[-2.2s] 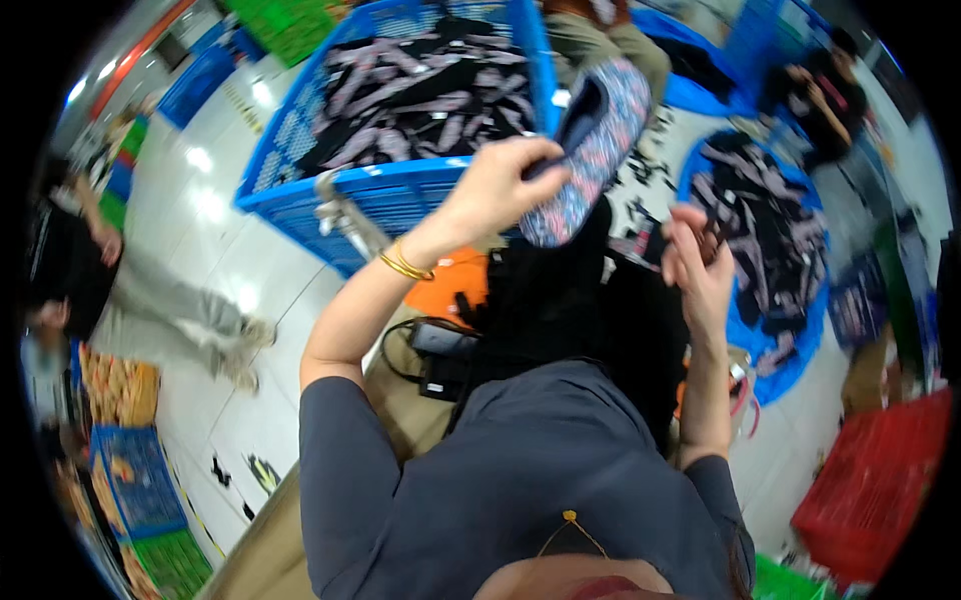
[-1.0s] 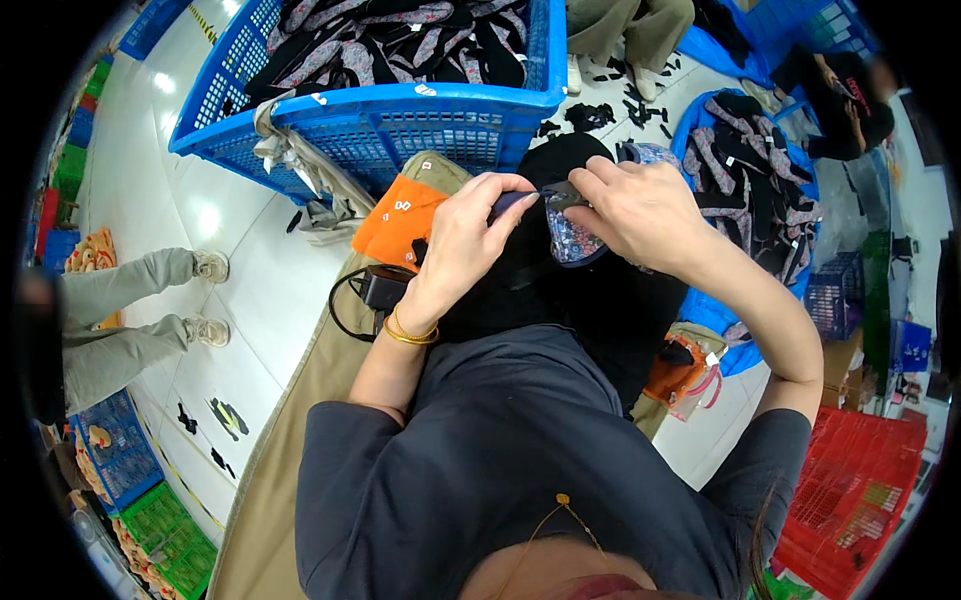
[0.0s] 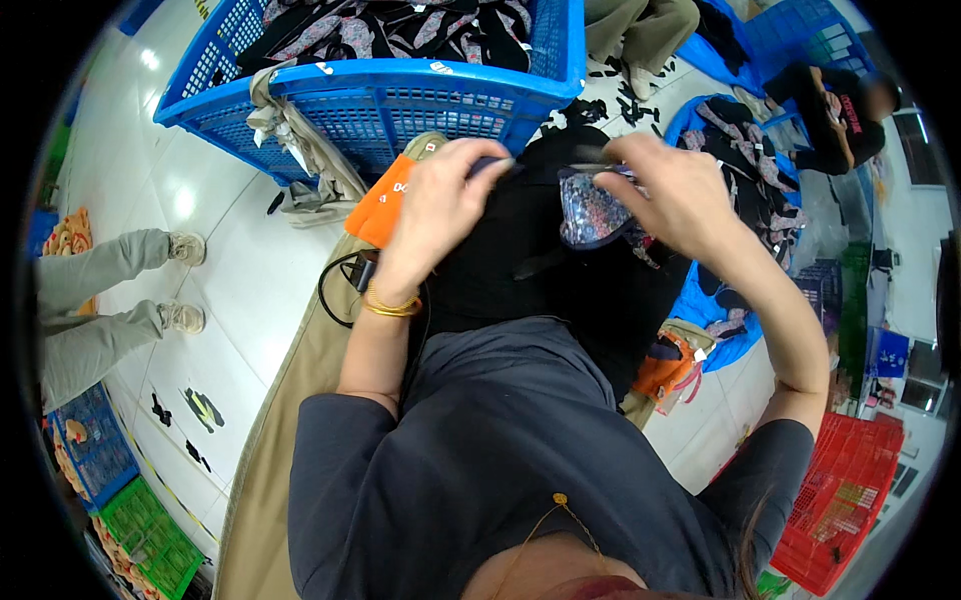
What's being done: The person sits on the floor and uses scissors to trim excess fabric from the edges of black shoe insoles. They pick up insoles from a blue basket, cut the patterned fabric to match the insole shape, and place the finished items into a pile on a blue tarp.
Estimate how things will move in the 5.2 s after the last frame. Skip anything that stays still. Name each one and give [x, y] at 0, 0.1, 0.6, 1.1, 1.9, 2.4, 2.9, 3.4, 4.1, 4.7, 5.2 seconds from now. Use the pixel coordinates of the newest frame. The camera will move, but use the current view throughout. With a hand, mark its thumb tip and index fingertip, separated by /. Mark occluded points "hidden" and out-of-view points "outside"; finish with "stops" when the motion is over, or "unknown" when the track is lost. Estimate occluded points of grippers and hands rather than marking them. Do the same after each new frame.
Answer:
small black thread scissors: [604, 167] [654, 155] [727, 189] [779, 159] [736, 129] [739, 104] [757, 110] [678, 96] [749, 154] [699, 250] [689, 240]
blue floral slipper with navy sole: [601, 207] [613, 199] [668, 169] [754, 115] [667, 95] [671, 110] [596, 48] [60, 234] hidden hidden hidden
black fabric scrap: hidden hidden hidden hidden hidden hidden hidden hidden hidden [662, 227] [676, 240]
left hand: [500, 173]/[495, 158] [479, 169]/[470, 142] [649, 229]/[649, 209] [702, 170]/[688, 86] [657, 108]/[685, 123] [659, 113]/[688, 129] [588, 66]/[630, 76] unknown
right hand: [607, 179]/[623, 159] [633, 188]/[655, 149] [717, 178]/[704, 172] [755, 135]/[757, 135] [737, 132]/[733, 117] [735, 106]/[736, 98] [748, 102]/[737, 99] [667, 99]/[657, 100] [736, 151]/[726, 152] [674, 249]/[672, 237] [652, 249]/[667, 214]

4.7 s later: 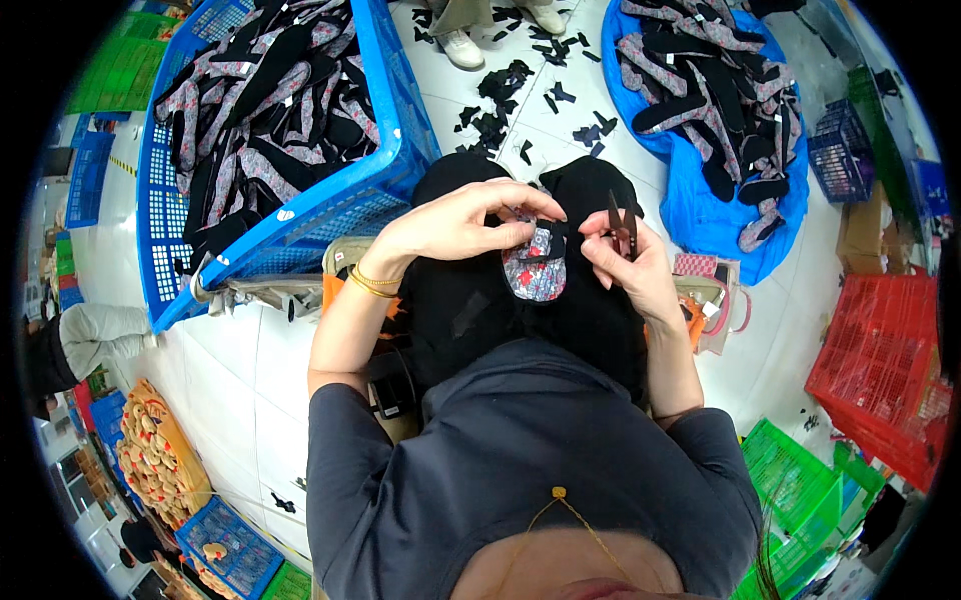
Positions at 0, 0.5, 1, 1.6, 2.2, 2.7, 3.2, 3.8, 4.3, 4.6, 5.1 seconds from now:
small black thread scissors: [622, 228] [604, 224] [608, 210] [600, 213] [593, 216] [637, 193] [606, 214] [670, 288] [769, 456] [675, 288] [565, 164]
grey-red floral slipper with black sole: [535, 261] [537, 254] [540, 257] [535, 243] [536, 245] [535, 242] [557, 200] [515, 154] [489, 202] [483, 203] [502, 211]
black fabric scrap: [553, 237] [579, 240] [545, 217] [538, 192] [561, 185] [497, 116] hidden hidden hidden hidden hidden
left hand: [532, 235]/[558, 216] [555, 223]/[553, 214] [543, 258]/[557, 212] [547, 211]/[559, 193] [543, 194]/[576, 182] [498, 122]/[495, 96] [568, 265]/[559, 251] [547, 210]/[532, 151] [470, 183]/[531, 210] [442, 187]/[525, 165] [470, 187]/[528, 223]
right hand: [587, 246]/[585, 228] [558, 261]/[565, 206] [564, 218]/[564, 208] [608, 201]/[603, 171] [561, 232]/[580, 206] [616, 200]/[622, 181] [605, 218]/[572, 240] [543, 256]/[558, 192] [705, 518]/[698, 519] [610, 427]/[605, 393] [543, 176]/[555, 147]

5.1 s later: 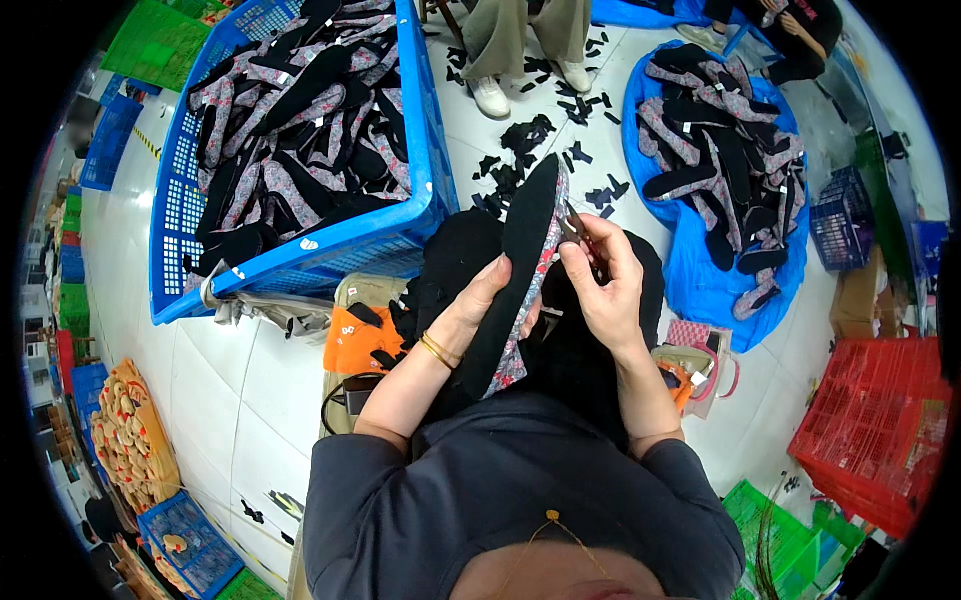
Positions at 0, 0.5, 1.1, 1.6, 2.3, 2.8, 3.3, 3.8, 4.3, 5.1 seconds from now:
small black thread scissors: [583, 240] [610, 234] [626, 232] [592, 238] [591, 253] [587, 252] hidden hidden hidden [603, 277]
grey-red floral slipper with black sole: [518, 274] [521, 278] [545, 265] [551, 266] [554, 266] [557, 257] [648, 174] hidden hidden hidden
grey-red floral slipper with black sole: hidden hidden hidden hidden hidden hidden hidden [343, 135] [340, 50] [561, 305]
left hand: [492, 250]/[541, 289] [504, 258]/[542, 276] [552, 277]/[547, 230] [555, 290]/[524, 241] [556, 290]/[524, 240] [560, 296]/[532, 248] [447, 191]/[444, 172] [352, 152]/[353, 143] [325, 40]/[332, 30] [571, 296]/[577, 269]
right hand: [562, 249]/[576, 223] [589, 237]/[594, 219] [611, 236]/[623, 204] [579, 258]/[594, 218] [579, 268]/[599, 245] [581, 260]/[595, 243] [727, 158]/[716, 162] [684, 208]/[676, 201] [679, 195]/[671, 189] [579, 279]/[568, 259]

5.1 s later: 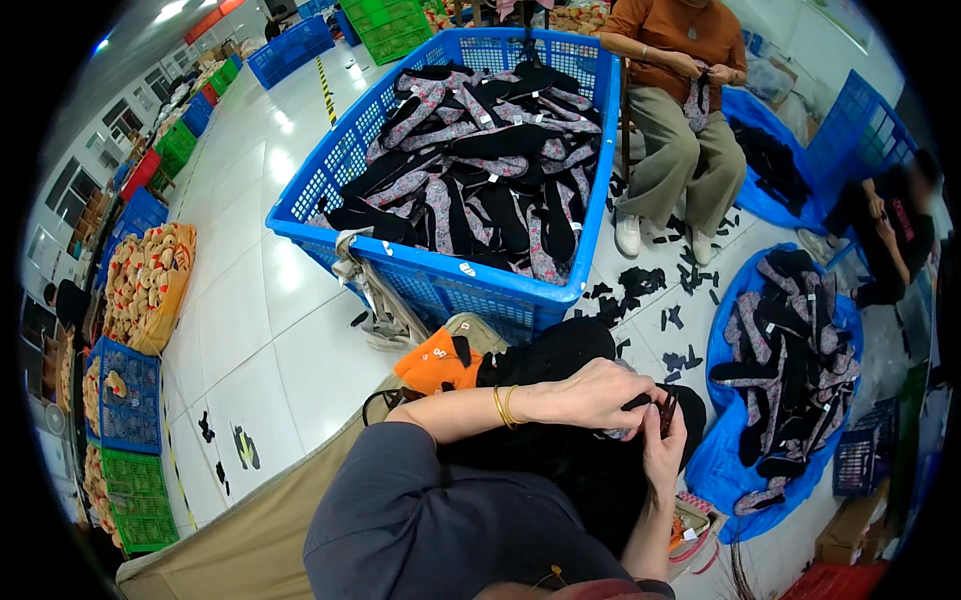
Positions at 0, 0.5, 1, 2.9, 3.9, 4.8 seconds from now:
small black thread scissors: [667, 414] [686, 398] [682, 414] [679, 424] [705, 435] hidden
grey-red floral slipper with black sole: [623, 423] [624, 413] [627, 405] [630, 410] [630, 407] [707, 411]
left hand: [643, 415]/[655, 397] [649, 399]/[651, 391] [680, 360]/[691, 357] [674, 403]/[683, 398] [655, 347]/[667, 326] [623, 475]/[642, 483]
right hand: [649, 408]/[648, 390] [677, 412]/[688, 394] [655, 402]/[662, 398] [660, 423]/[679, 410] [685, 437]/[685, 430] [717, 449]/[668, 402]

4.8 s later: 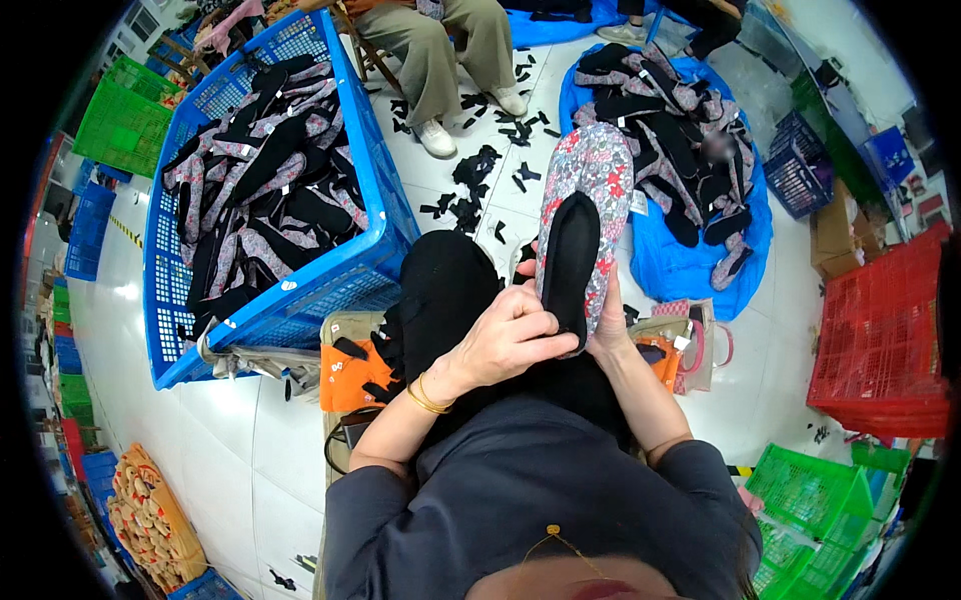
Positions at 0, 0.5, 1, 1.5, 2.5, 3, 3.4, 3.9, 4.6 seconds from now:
small black thread scissors: hidden hidden hidden hidden [626, 185] [566, 229] [553, 229] [555, 224] [558, 205]
grey-red floral slipper with black sole: [581, 232] [588, 188] [588, 190] [598, 192] [593, 145] [495, 249] [498, 266] stops
left hand: [551, 348]/[572, 344] outside [458, 437]/[414, 388] [525, 215]/[541, 177] [533, 184]/[535, 163] [482, 255]/[503, 235] [483, 270]/[508, 257] [487, 279]/[502, 249] [489, 276]/[509, 250]
right hand: [623, 259]/[538, 253] [571, 222]/[557, 214] [575, 233]/[578, 197] [593, 231]/[579, 202] [579, 195]/[623, 156] [562, 243]/[565, 221] [547, 240]/[554, 222] [549, 235]/[558, 214] [552, 218]/[559, 195]

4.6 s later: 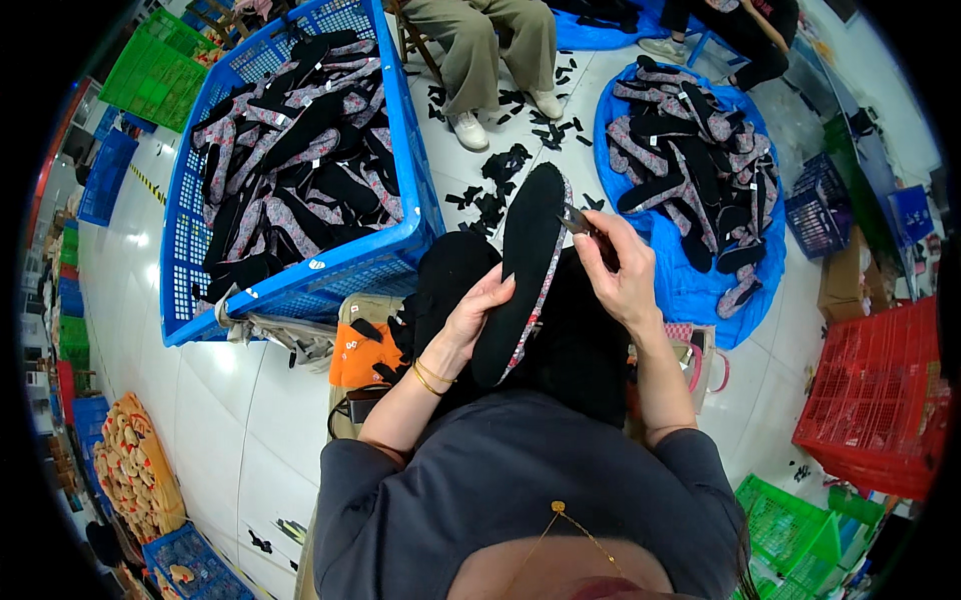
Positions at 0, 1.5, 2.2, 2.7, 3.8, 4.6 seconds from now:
small black thread scissors: [586, 228] [631, 172] [578, 192] [609, 190] hidden [620, 188]
grey-red floral slipper with black sole: [524, 273] [559, 208] [554, 208] [550, 261] hidden hidden
grey-red floral slipper with black sole: hidden hidden hidden hidden [329, 99] [568, 215]
left hand: [513, 283]/[533, 260] [548, 238]/[532, 203] [544, 251]/[531, 212] [527, 272]/[519, 227] [336, 114]/[339, 113] [532, 233]/[524, 202]
right hand: [579, 239]/[589, 219] [623, 176]/[611, 171] [574, 200]/[584, 184] [602, 188]/[605, 188] [623, 180]/[612, 182] [583, 177]/[592, 170]

